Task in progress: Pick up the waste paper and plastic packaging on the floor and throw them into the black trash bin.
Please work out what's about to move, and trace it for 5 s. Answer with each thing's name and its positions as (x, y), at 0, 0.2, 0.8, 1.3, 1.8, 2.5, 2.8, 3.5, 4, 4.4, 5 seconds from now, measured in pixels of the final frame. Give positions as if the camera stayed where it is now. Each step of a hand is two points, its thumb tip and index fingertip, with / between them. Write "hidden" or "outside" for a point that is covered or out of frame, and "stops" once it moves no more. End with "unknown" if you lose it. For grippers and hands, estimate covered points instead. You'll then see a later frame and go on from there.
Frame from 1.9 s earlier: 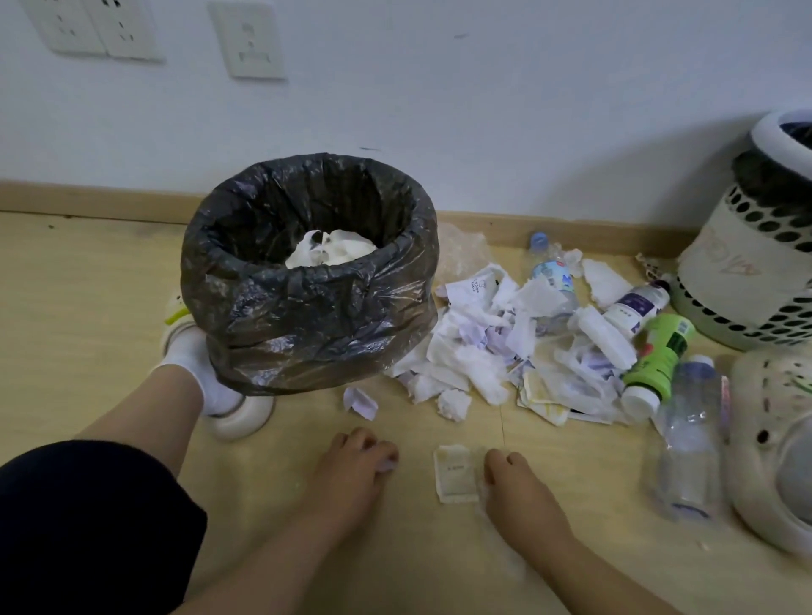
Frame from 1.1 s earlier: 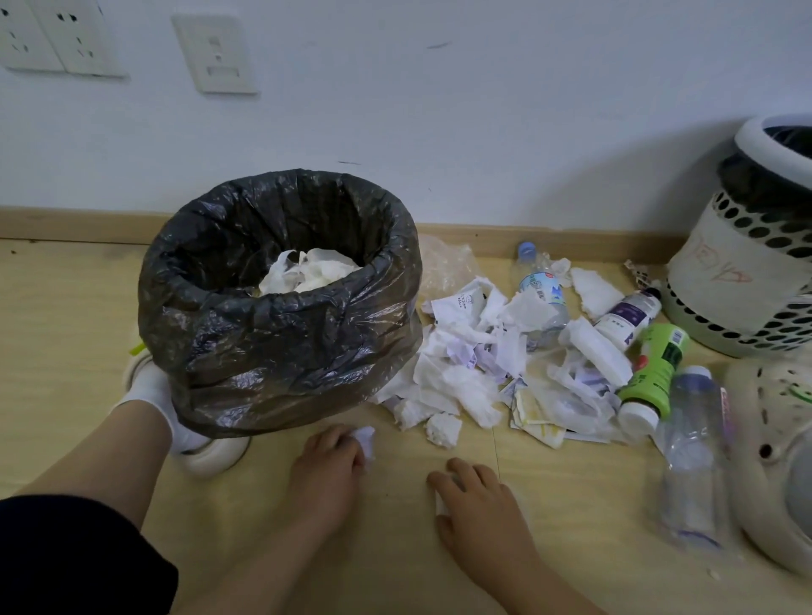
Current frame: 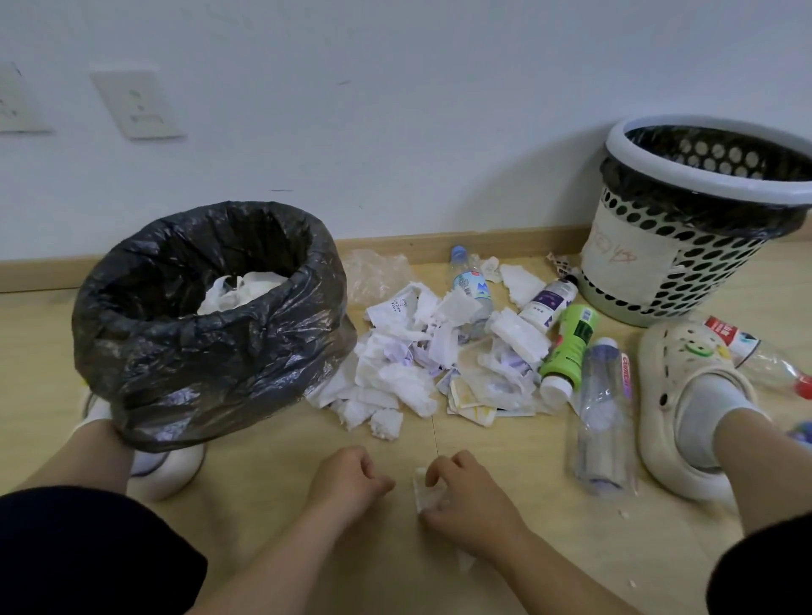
bunch of crumpled lavender paper: (409, 354) (409, 354) (409, 354) (405, 354) (412, 365) (406, 381) (420, 376) (411, 380) (384, 382) (358, 383) (379, 382)
white foam piece: (520, 336) (520, 336) (520, 336) (520, 336) (529, 320) (517, 342) stops
clear plastic film: (497, 380) (497, 380) (497, 380) (497, 380) (493, 376) (471, 415) (485, 429) (458, 391) stops
left hand: (393, 477)/(371, 476) (388, 479)/(382, 477) (390, 368)/(408, 379) (412, 381)/(400, 392) (410, 363)/(403, 356) (381, 361)/(376, 355) (395, 399)/(403, 391) (401, 382)/(388, 375) (367, 391)/(376, 393) (351, 389)/(353, 391) (366, 390)/(395, 374)
right hand: (424, 504)/(423, 476) (435, 508)/(438, 511) (499, 405)/(495, 398) (519, 386)/(501, 377) (508, 358)/(507, 350) (466, 416)/(491, 415) (516, 411)/(516, 389) (465, 382)/(467, 374) (430, 366)/(415, 357) (368, 359)/(366, 373) (459, 351)/(452, 339)

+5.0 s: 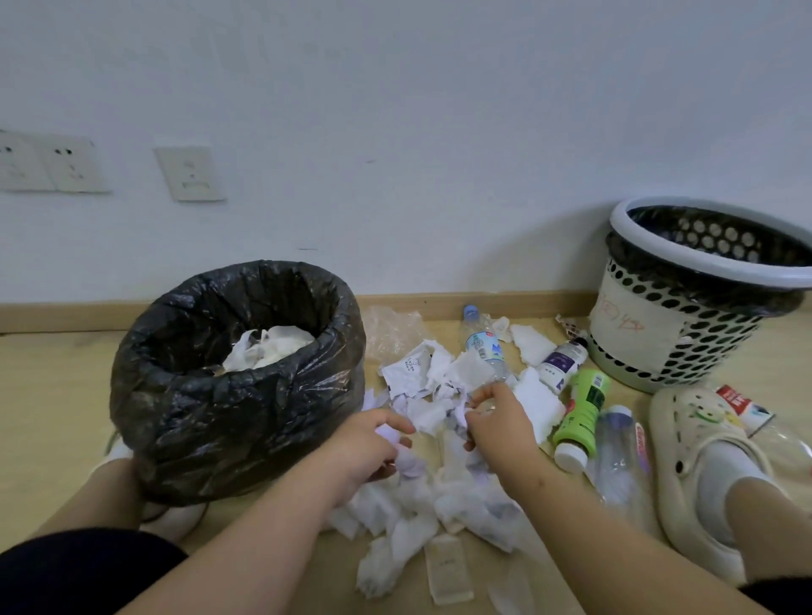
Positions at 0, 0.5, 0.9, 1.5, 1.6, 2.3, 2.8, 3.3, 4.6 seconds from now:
bunch of crumpled lavender paper: (396, 444) (360, 413) (290, 320) (260, 336) (264, 343) stops
large white tissue sheets: hidden hidden hidden hidden hidden (336, 496) (392, 496) (430, 579) (419, 566)
crumpled white tissue: hidden hidden hidden hidden hidden (461, 504) (454, 500) (456, 523) (433, 490)
left hand: (383, 452)/(413, 437) (330, 391)/(347, 377) (215, 320)/(219, 302) (210, 302)/(214, 320) (214, 300)/(226, 315) (336, 365)/(354, 361) (378, 514)/(366, 464) (417, 551)/(429, 545) (391, 569)/(386, 560)
right hand: (475, 417)/(468, 403) (448, 374)/(435, 383) (323, 310)/(304, 302) (277, 277)/(275, 288) (270, 265)/(280, 277) (427, 383)/(424, 378) (476, 503)/(472, 482) (483, 548)/(478, 541) (501, 540)/(488, 518)

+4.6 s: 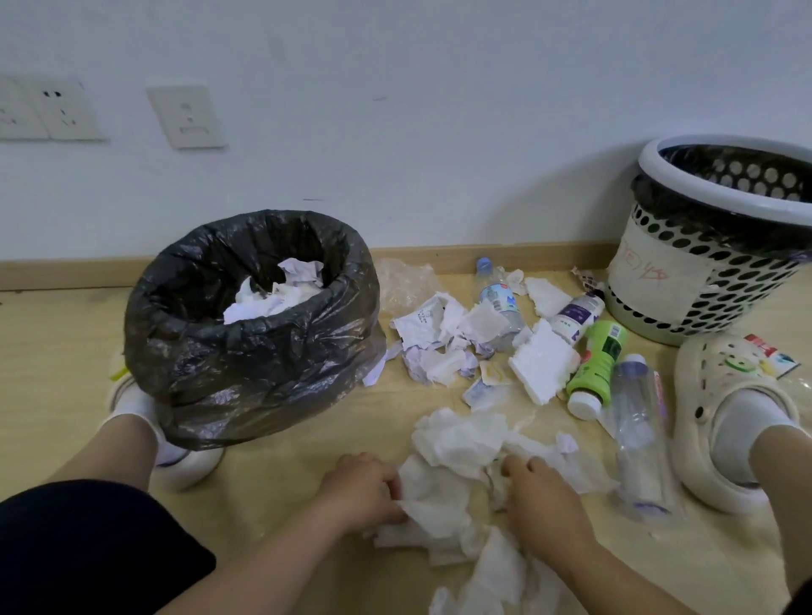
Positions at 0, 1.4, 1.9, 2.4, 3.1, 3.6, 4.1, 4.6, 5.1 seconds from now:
large white tissue sheets: (434, 505) (421, 512) (433, 517) (424, 489) (400, 511) stops
folded lavender paper scrap: hidden hidden (396, 501) (356, 487) (395, 457) (360, 502) (326, 545) (324, 515) (312, 551)
avocado print packet: hidden (482, 510) (492, 467) (494, 501) stops
left hand: (408, 507)/(402, 499) (374, 511)/(371, 475) (401, 517)/(395, 502) (381, 453)/(375, 435) (390, 424)/(393, 413) (390, 486)/(387, 460) (329, 547)/(329, 483) (312, 516)/(330, 495) (311, 546)/(325, 512)
right hand: (514, 481)/(501, 462) (487, 501)/(483, 504) (468, 503)/(474, 514) (471, 444)/(487, 456) (525, 459)/(532, 465) (485, 465)/(502, 471) (453, 486)/(466, 480) (461, 472)/(454, 463) (463, 493)/(460, 486)

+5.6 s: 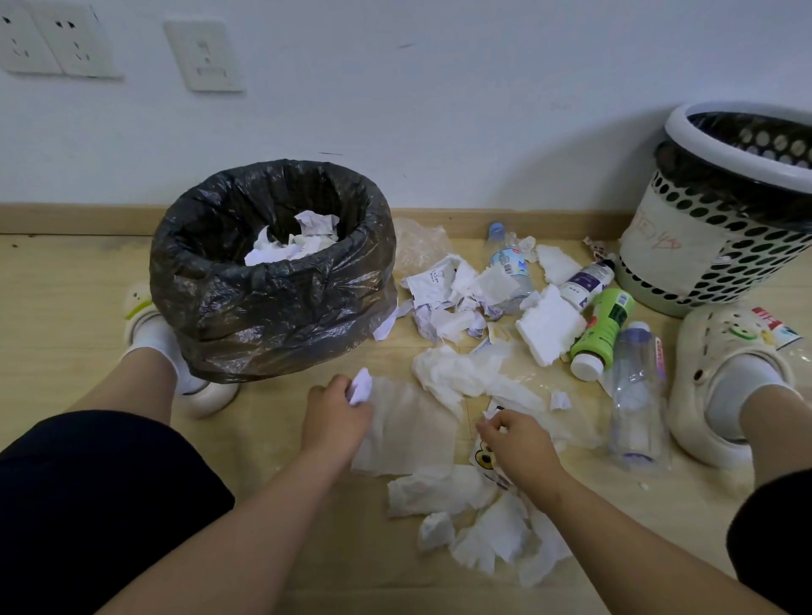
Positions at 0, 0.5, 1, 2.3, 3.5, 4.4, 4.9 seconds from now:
large white tissue sheets: (409, 437) (409, 437) (430, 456) (404, 319) (275, 223) (305, 231) (284, 249)
folded lavender paper scrap: (360, 387) (464, 426) (451, 467) (342, 177) (214, 182) (203, 265) (203, 265)
left hand: (358, 397)/(356, 403) (450, 434)/(457, 422) (469, 518)/(444, 462) (352, 205)/(337, 221) (211, 184)/(219, 204) (289, 220)/(289, 180) (332, 253)/(330, 263)
right hand: (480, 419)/(485, 440) (502, 464)/(495, 446) (487, 552)/(481, 506) (466, 256)/(472, 273) (321, 189)/(323, 193) (328, 169)/(337, 174) (369, 189)/(368, 190)

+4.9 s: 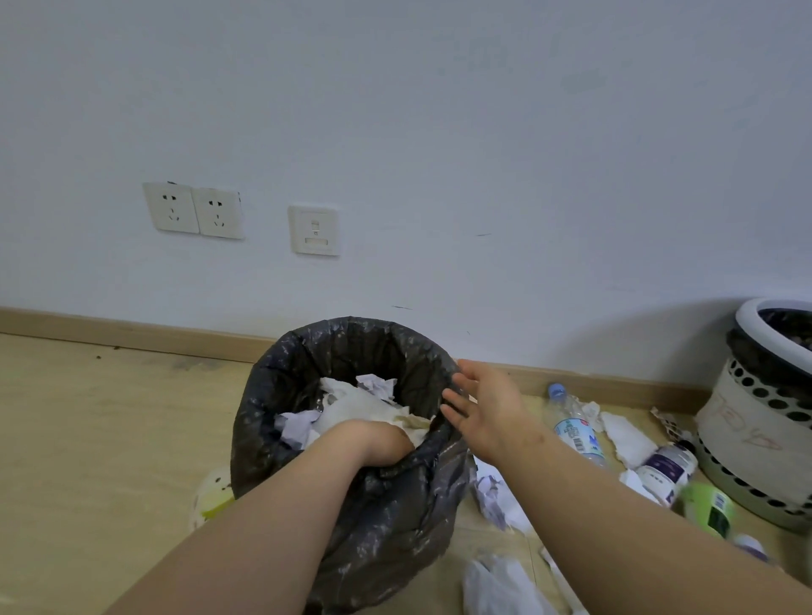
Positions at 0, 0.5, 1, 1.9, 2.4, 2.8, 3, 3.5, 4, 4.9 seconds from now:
large white tissue sheets: (359, 412) (343, 413) stops
yellow and white wrapper: hidden hidden hidden hidden outside outside outside outside outside (495, 587)
crumpled white tissue: (501, 587) (501, 587) (501, 587) (501, 587) (501, 587) (501, 587) (501, 587) (501, 587) (501, 587) outside
clear plastic film: outside outside outside outside outside outside outside outside outside (579, 610)
left hand: (411, 429)/(402, 432) (432, 392)/(435, 380) outside/(569, 579) outside outside outside outside outside (573, 596)/outside (489, 554)/(491, 571)
right hand: (458, 373)/(452, 368) (518, 415)/(508, 414) outside/(640, 614) outside outside outside outside outside outside (567, 528)/(566, 501)

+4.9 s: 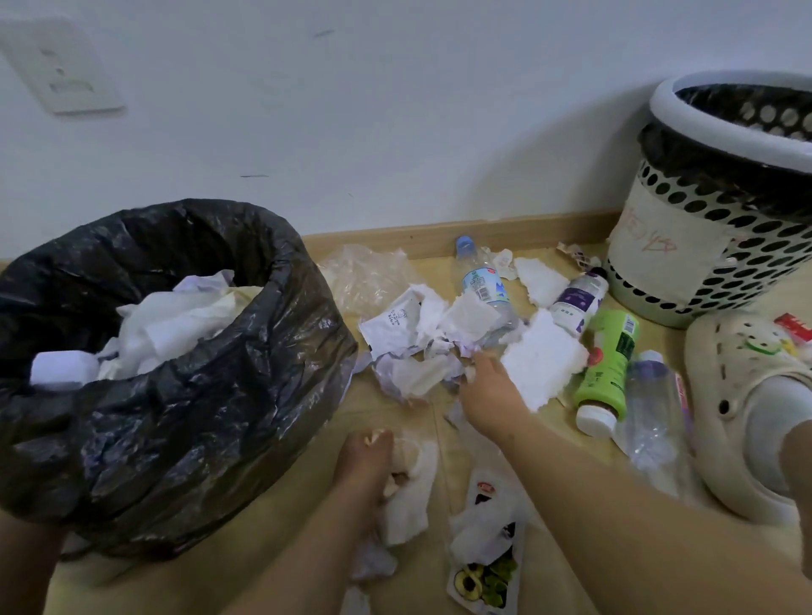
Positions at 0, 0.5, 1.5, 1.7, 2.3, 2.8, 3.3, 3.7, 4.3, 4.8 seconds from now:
yellow and white wrapper: (398, 457) (404, 482) (452, 488) (425, 467) (81, 237) (102, 354) hidden hidden hidden hidden
avocado print packet: (486, 558) (486, 558) (486, 558) (486, 558) hidden hidden hidden hidden outside outside
crumpled white tissue: (410, 497) (407, 535) (418, 607) (407, 603) (387, 569) (387, 569) (387, 569) (387, 569) (387, 569) (407, 516)
clear plastic film: (488, 450) (609, 562) (609, 562) (609, 562) (609, 562) (609, 562) (609, 562) (541, 562) (497, 522) (542, 467)
left hand: (389, 428)/(394, 442) (395, 459)/(390, 461) (457, 470)/(455, 482) (421, 467)/(408, 441) (73, 264)/(96, 241) (198, 329)/(240, 298) outside/(497, 600) outside/(515, 589) (506, 602)/(491, 499) (429, 555)/(442, 518)
right hand: (468, 383)/(471, 356) (475, 450)/(466, 439) (477, 481)/(462, 469) (443, 485)/(432, 459) (90, 284)/(71, 246) (265, 355)/(227, 374) outside outside/(515, 614) (546, 564)/(536, 561) (598, 475)/(584, 486)

